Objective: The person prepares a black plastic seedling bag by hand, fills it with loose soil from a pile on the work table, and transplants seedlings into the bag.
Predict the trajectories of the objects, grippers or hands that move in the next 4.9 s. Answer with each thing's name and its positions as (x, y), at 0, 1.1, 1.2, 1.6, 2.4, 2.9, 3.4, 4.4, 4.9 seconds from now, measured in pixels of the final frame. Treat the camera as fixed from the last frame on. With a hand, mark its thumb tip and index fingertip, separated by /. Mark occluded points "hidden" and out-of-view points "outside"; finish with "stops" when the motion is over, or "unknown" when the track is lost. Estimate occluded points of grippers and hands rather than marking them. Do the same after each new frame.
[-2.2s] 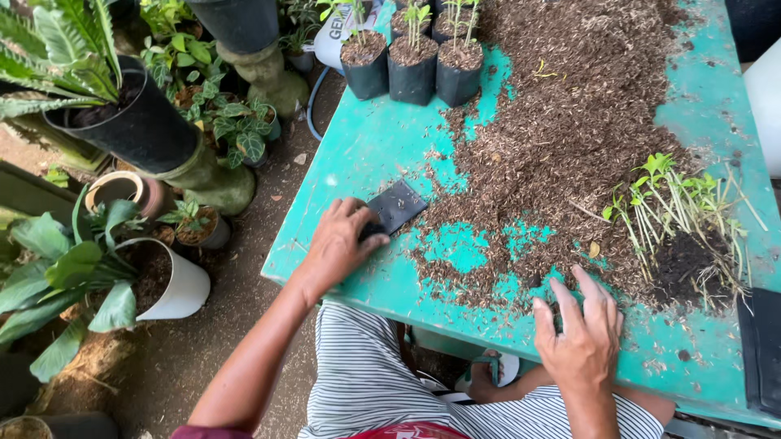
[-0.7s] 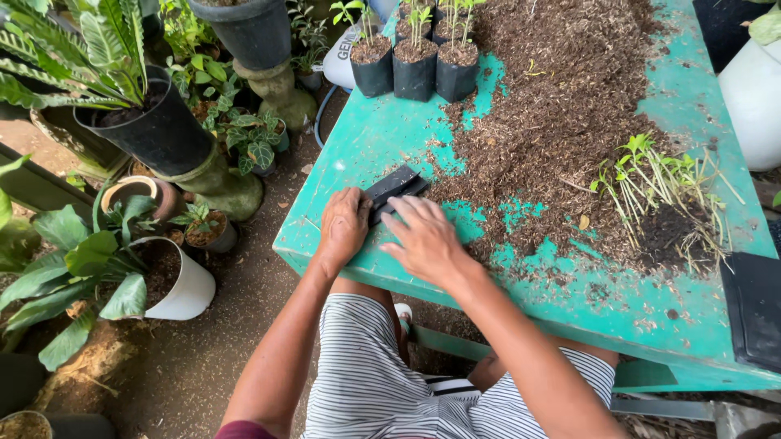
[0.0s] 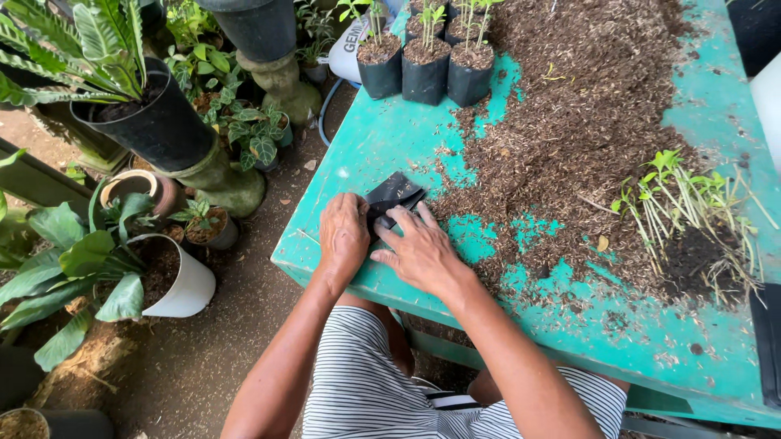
black plastic seedling bag: (392, 200) (484, 251) (485, 247) (474, 252) (471, 261) (493, 287) (488, 287) (492, 295) (499, 298)
left hand: (365, 206)/(360, 208) (432, 250)/(435, 252) (447, 249)/(441, 240) (477, 283)/(467, 273) (473, 290)/(472, 299) (447, 293)/(447, 296) (468, 302)/(469, 290) (460, 286)/(451, 285) (446, 317)/(467, 270)
right hand: (371, 253)/(377, 229) (523, 251)/(522, 238) (533, 250)/(527, 245) (487, 285)/(485, 278) (483, 308)/(488, 302) (544, 304)/(542, 307) (507, 309)/(516, 317) (535, 304)/(540, 318) (523, 310)/(553, 282)

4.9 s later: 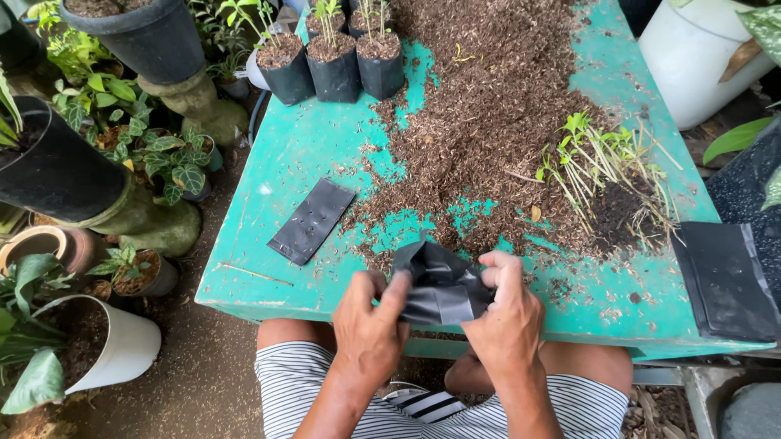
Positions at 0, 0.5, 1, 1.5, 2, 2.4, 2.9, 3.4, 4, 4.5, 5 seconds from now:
black plastic seedling bag: (439, 287) (455, 267) (455, 267) (428, 258) (291, 227) (289, 227) (293, 225) (292, 227) (256, 224) (357, 213) (394, 202)
left hand: (391, 318)/(401, 265) (426, 302)/(425, 254) (464, 320)/(459, 300) (409, 302)/(399, 307) (274, 252)/(273, 255) (266, 255)/(268, 256) (269, 255)/(271, 254) (269, 257)/(270, 257) (236, 237)/(232, 239) (327, 196)/(318, 195) (355, 185)/(354, 204)
right hand: (466, 294)/(488, 260) (437, 333)/(445, 304) (484, 309)/(453, 276) (428, 298)/(445, 327) (352, 134)/(350, 119) (368, 160)/(383, 138) (382, 114)/(384, 99) (353, 159)/(359, 132) (387, 248)/(372, 233) (437, 215)/(436, 185) (443, 223)/(439, 198)

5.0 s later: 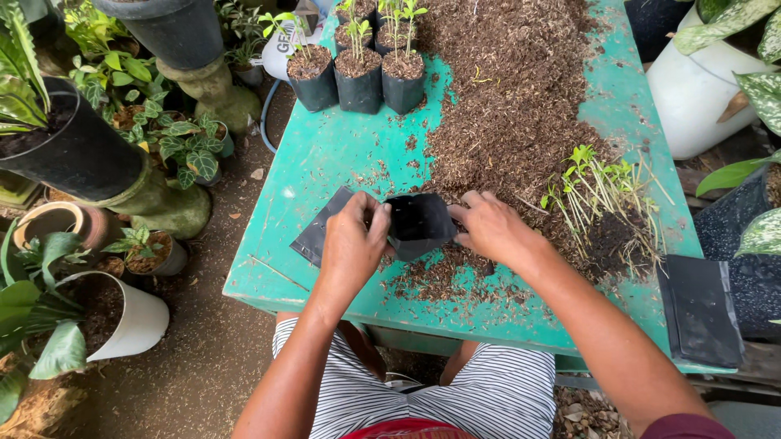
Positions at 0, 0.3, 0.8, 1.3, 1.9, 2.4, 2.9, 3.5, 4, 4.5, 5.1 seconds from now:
black plastic seedling bag: (419, 226) (418, 225) (444, 222) (429, 227) (418, 222) (411, 225) (403, 235) (420, 230) (413, 234) (412, 238) (420, 237)
left hand: (385, 208)/(382, 225) (394, 217)/(384, 209) (420, 208)/(413, 198) (412, 208)/(407, 198) (392, 216)/(389, 197) (403, 222)/(400, 223) (382, 213)/(383, 203) (400, 191)/(401, 190) (398, 207)/(398, 186) (399, 232)/(373, 201) (379, 241)/(406, 227)
right hand: (457, 240)/(454, 215) (468, 226)/(459, 209) (465, 186)/(464, 158) (438, 215)/(420, 196) (484, 224)/(475, 212) (451, 211)/(458, 194) (465, 229)/(458, 200) (474, 224)/(464, 201) (428, 214)/(423, 195) (443, 221)/(434, 231) (454, 231)/(447, 235)

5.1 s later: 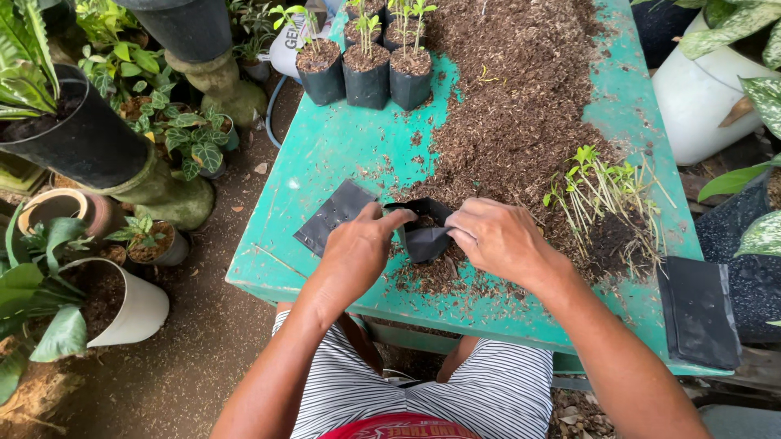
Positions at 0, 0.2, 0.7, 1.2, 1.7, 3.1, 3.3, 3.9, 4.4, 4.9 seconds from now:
black plastic seedling bag: (422, 229) (424, 227) (413, 222) (408, 236) (413, 220) (409, 228) (405, 228) (408, 235) (395, 232) (394, 230)
left hand: (382, 233)/(409, 219) (390, 227)/(404, 231) (394, 236)/(397, 242) (386, 236)/(387, 240) (389, 235)/(392, 236) (386, 231)/(392, 224) (383, 230)/(389, 227) (393, 205)/(396, 204) (365, 209)/(370, 204) (374, 214)/(365, 212)
right hand: (456, 225)/(449, 229) (459, 228)/(454, 230) (424, 208)/(412, 213) (401, 228)/(400, 216) (437, 180)/(425, 180) (421, 220)/(392, 199) (413, 241)/(398, 222) (412, 261)/(418, 247) (410, 240)/(403, 239) (459, 233)/(450, 220)

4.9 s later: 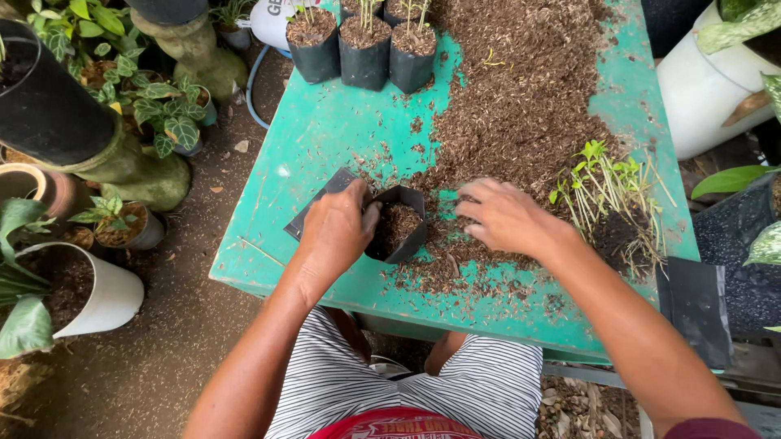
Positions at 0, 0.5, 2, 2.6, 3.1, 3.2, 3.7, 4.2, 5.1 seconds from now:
left hand: (374, 208)/(365, 204) (384, 198)/(372, 206) (380, 207)/(371, 191) (367, 206)/(363, 195) (375, 201)/(380, 198) (367, 200)/(366, 196) (393, 192)/(412, 187) (382, 184)/(393, 190) (392, 196)/(392, 196)
right hand: (463, 228)/(453, 214) (477, 224)/(461, 206) (415, 255)/(415, 255) (417, 255)/(416, 252) (393, 281)/(404, 247) (399, 261)/(404, 246) (414, 259)/(412, 259) (421, 261)/(416, 256) (390, 275)/(400, 244)

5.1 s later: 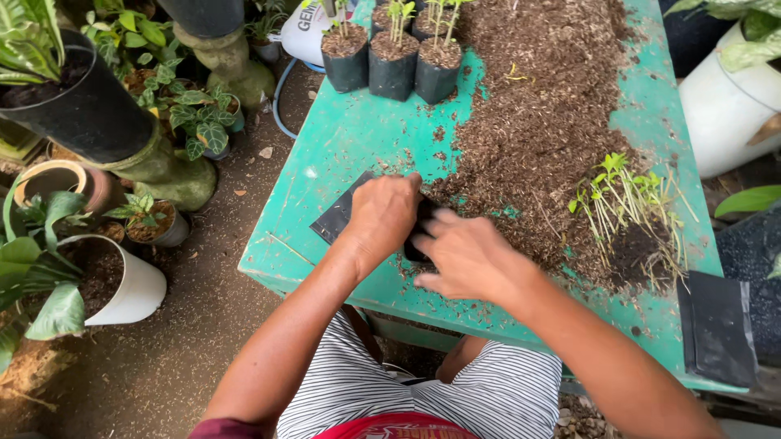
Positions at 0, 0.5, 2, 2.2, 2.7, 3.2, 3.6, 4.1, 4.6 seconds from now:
small thin wooden stick: (549, 222) (549, 222) (549, 222) (549, 222) (492, 206) (499, 229) (502, 227) (498, 222) (435, 213)
left hand: (414, 197)/(414, 197) (398, 197)/(400, 200) (390, 254)/(377, 239) (391, 255)/(380, 243) (381, 255)/(373, 244) (442, 280)/(444, 279) (443, 294)/(440, 290) (401, 287)/(398, 289) (389, 281)/(388, 285)
right hand: (410, 271)/(421, 242) (416, 268)/(428, 251) (475, 249)/(468, 233) (493, 253)/(484, 228) (499, 204)/(495, 209) (495, 225)/(499, 225) (496, 224)/(499, 226) (496, 210)/(487, 206) (439, 198)/(432, 197)

